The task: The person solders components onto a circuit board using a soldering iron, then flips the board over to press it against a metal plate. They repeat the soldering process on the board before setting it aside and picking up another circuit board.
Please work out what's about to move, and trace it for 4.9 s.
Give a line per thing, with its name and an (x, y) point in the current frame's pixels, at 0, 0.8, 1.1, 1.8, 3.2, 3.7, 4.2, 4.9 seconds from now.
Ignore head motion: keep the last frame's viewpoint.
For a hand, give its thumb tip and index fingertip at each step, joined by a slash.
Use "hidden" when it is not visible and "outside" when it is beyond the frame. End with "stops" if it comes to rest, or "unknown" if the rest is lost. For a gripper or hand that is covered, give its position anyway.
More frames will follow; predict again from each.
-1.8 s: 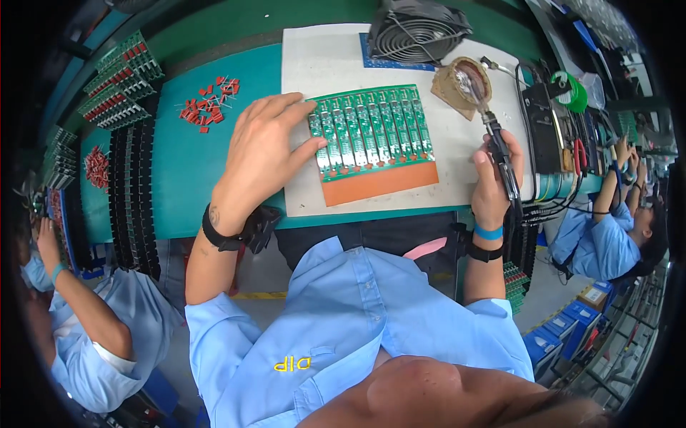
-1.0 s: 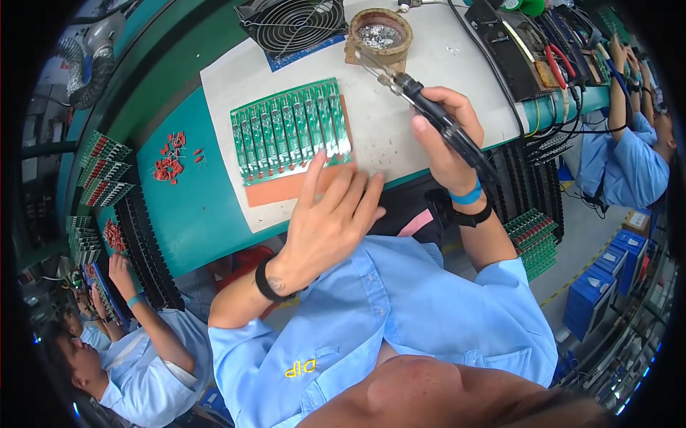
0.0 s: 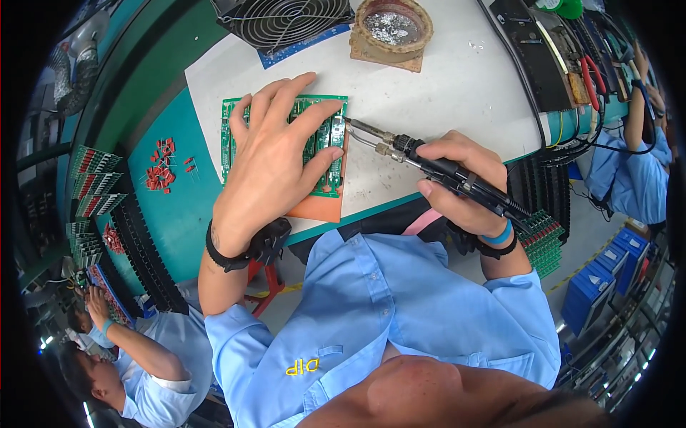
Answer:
black soldering iron: (434, 166) (452, 150) (463, 102) (456, 140) (408, 231) (400, 219) (399, 219) (399, 203)
orange and grey metal plate: (318, 207) (318, 207) (330, 199) (230, 158) (234, 142) stops
left hand: (324, 152)/(331, 108) (324, 153)/(331, 107) (331, 175)/(321, 120) (281, 225)/(287, 205) (289, 213)/(274, 189) unknown
right hand: (423, 184)/(421, 150) (433, 175)/(439, 133) (433, 125)/(451, 74) (441, 165)/(451, 120) (400, 252)/(393, 219) (396, 240)/(389, 207) (398, 238)/(384, 208) (393, 224)/(389, 189)

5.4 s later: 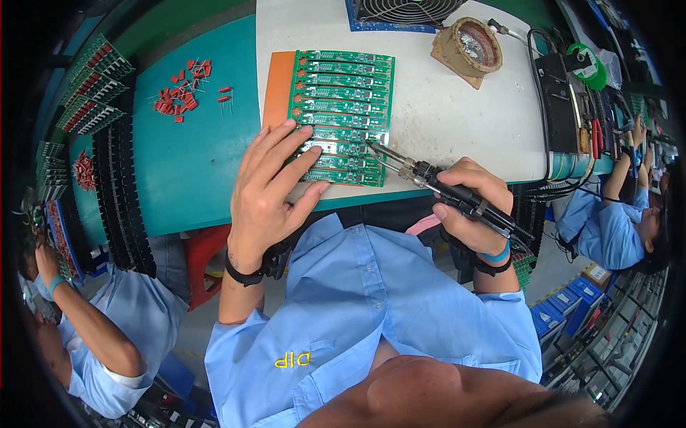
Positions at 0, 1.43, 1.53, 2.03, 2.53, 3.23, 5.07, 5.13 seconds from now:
black soldering iron: (446, 189) (450, 178) (450, 178) (455, 168) (452, 162) (507, 106) (446, 154) (446, 154)
right hand: (436, 208)/(442, 176) (437, 198)/(443, 163) (436, 199)/(443, 164) (444, 188)/(450, 154) (439, 183)/(444, 151) (493, 133)/(508, 112) (437, 177)/(439, 141) (438, 179)/(440, 143)

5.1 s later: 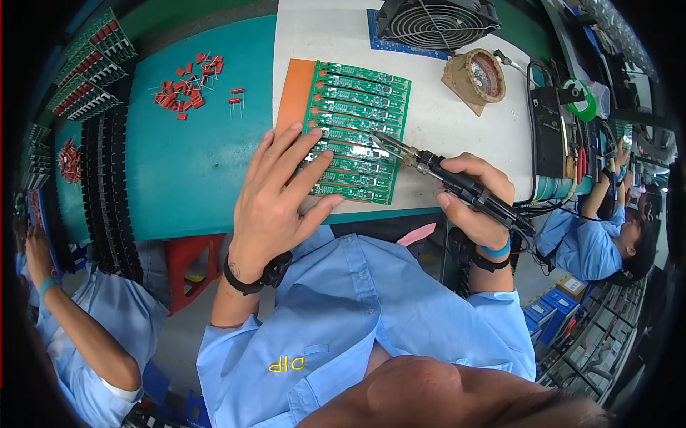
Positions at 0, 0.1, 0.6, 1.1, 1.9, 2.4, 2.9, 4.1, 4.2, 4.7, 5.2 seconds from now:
black soldering iron: (449, 177) (449, 177) (505, 136) (456, 175) (458, 165) (456, 161) (511, 141) (453, 163) (453, 163) (497, 132) (458, 156)
right hand: (440, 197)/(445, 164) (441, 199)/(445, 166) (490, 156)/(504, 136) (442, 193)/(450, 162) (445, 184)/(453, 154) (443, 180)/(451, 150) (484, 158)/(501, 134) (440, 181)/(448, 149) (440, 182)/(447, 150) (484, 153)/(502, 129) (444, 174)/(451, 140)

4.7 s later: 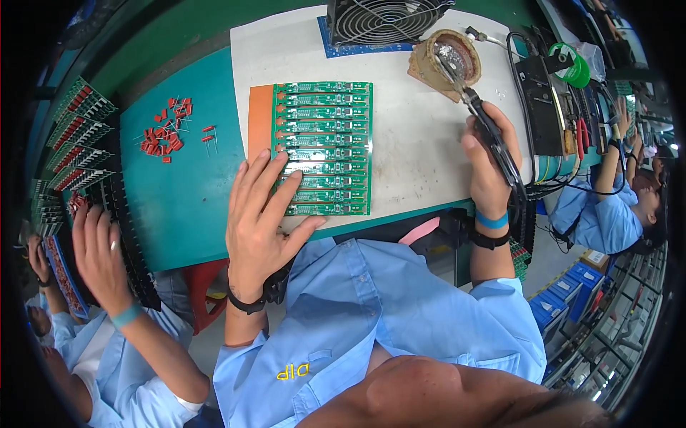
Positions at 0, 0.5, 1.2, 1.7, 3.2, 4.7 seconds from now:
black soldering iron: (480, 118) (436, 152) (432, 147) (437, 135) (496, 126) (480, 88)
green circuit board panel: (323, 148) (320, 148) (318, 146) (316, 148) (337, 170) outside
left hand: (316, 218)/(296, 175) (317, 217)/(297, 174) (316, 216)/(298, 174) (318, 219)/(298, 175) (289, 172)/(264, 151) (60, 171)/(52, 153)
right hand: (468, 143)/(486, 113) (425, 173)/(429, 135) (425, 169)/(429, 131) (427, 152)/(431, 115) (468, 134)/(485, 104) (511, 95)/(480, 75)

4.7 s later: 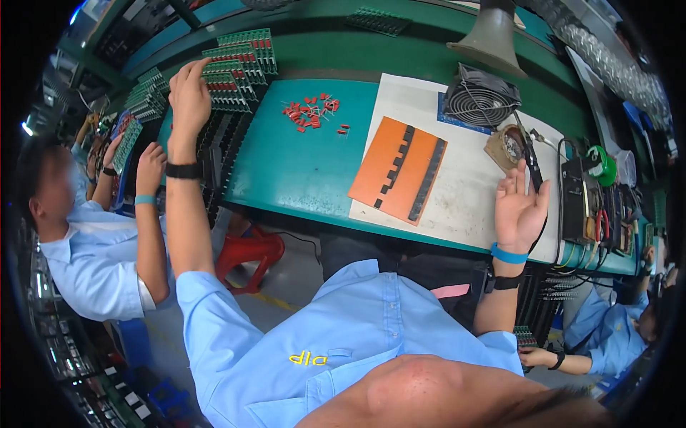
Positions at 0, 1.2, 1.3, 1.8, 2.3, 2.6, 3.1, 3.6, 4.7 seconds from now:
green circuit board panel: (223, 86) (335, 96) (346, 97) (397, 137) (408, 171) (416, 177) (431, 176) (436, 166) (428, 208)
orange and grey metal plate: (398, 170) (403, 204) (411, 208) (525, 173) (458, 179) (461, 178) (473, 175) (472, 178) (427, 256)
left hand: (205, 77)/(208, 60) (294, 70)/(306, 66) (304, 78)/(314, 73) (356, 117)/(364, 108) (392, 156)/(400, 148) (402, 163)/(408, 152) (414, 165)/(421, 153) (431, 189)/(422, 160) (393, 213)/(403, 163)
right hand: (548, 181)/(531, 165) (381, 241)/(368, 176) (384, 254)/(370, 198) (512, 216)/(525, 184) (459, 191)/(476, 163) (459, 188)/(477, 164) (472, 186)/(486, 161) (469, 193)/(490, 161) (412, 263)/(428, 244)

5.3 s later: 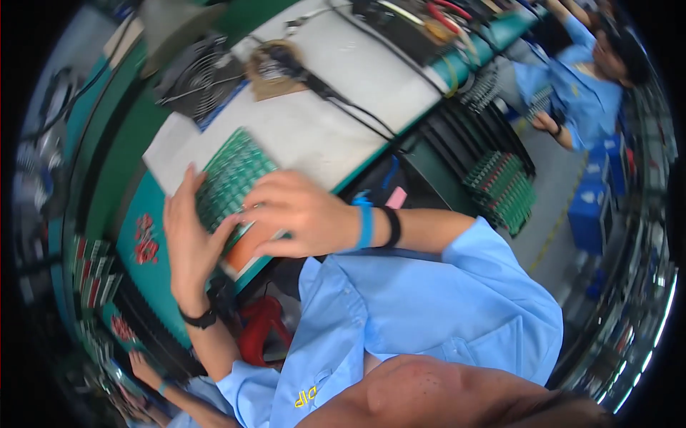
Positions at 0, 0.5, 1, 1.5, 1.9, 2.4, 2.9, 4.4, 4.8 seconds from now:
black soldering iron: (302, 75) (302, 60) (340, 98) (332, 131) (330, 131) (329, 132) (331, 130) (330, 134) (339, 81)
orange and grey metal plate: (253, 242) (261, 217) stops
left hand: (231, 221)/(191, 166) (235, 218)/(200, 167) (255, 170)/(233, 137) (261, 166)/(241, 141) stops
right hand: (262, 245)/(249, 216) (342, 70)/(325, 58) (370, 113)/(360, 81) (342, 151)/(333, 125) (343, 152)/(336, 125) (343, 154)/(333, 125) (344, 151)/(334, 121) (340, 155)/(330, 127) (344, 111)/(344, 76)

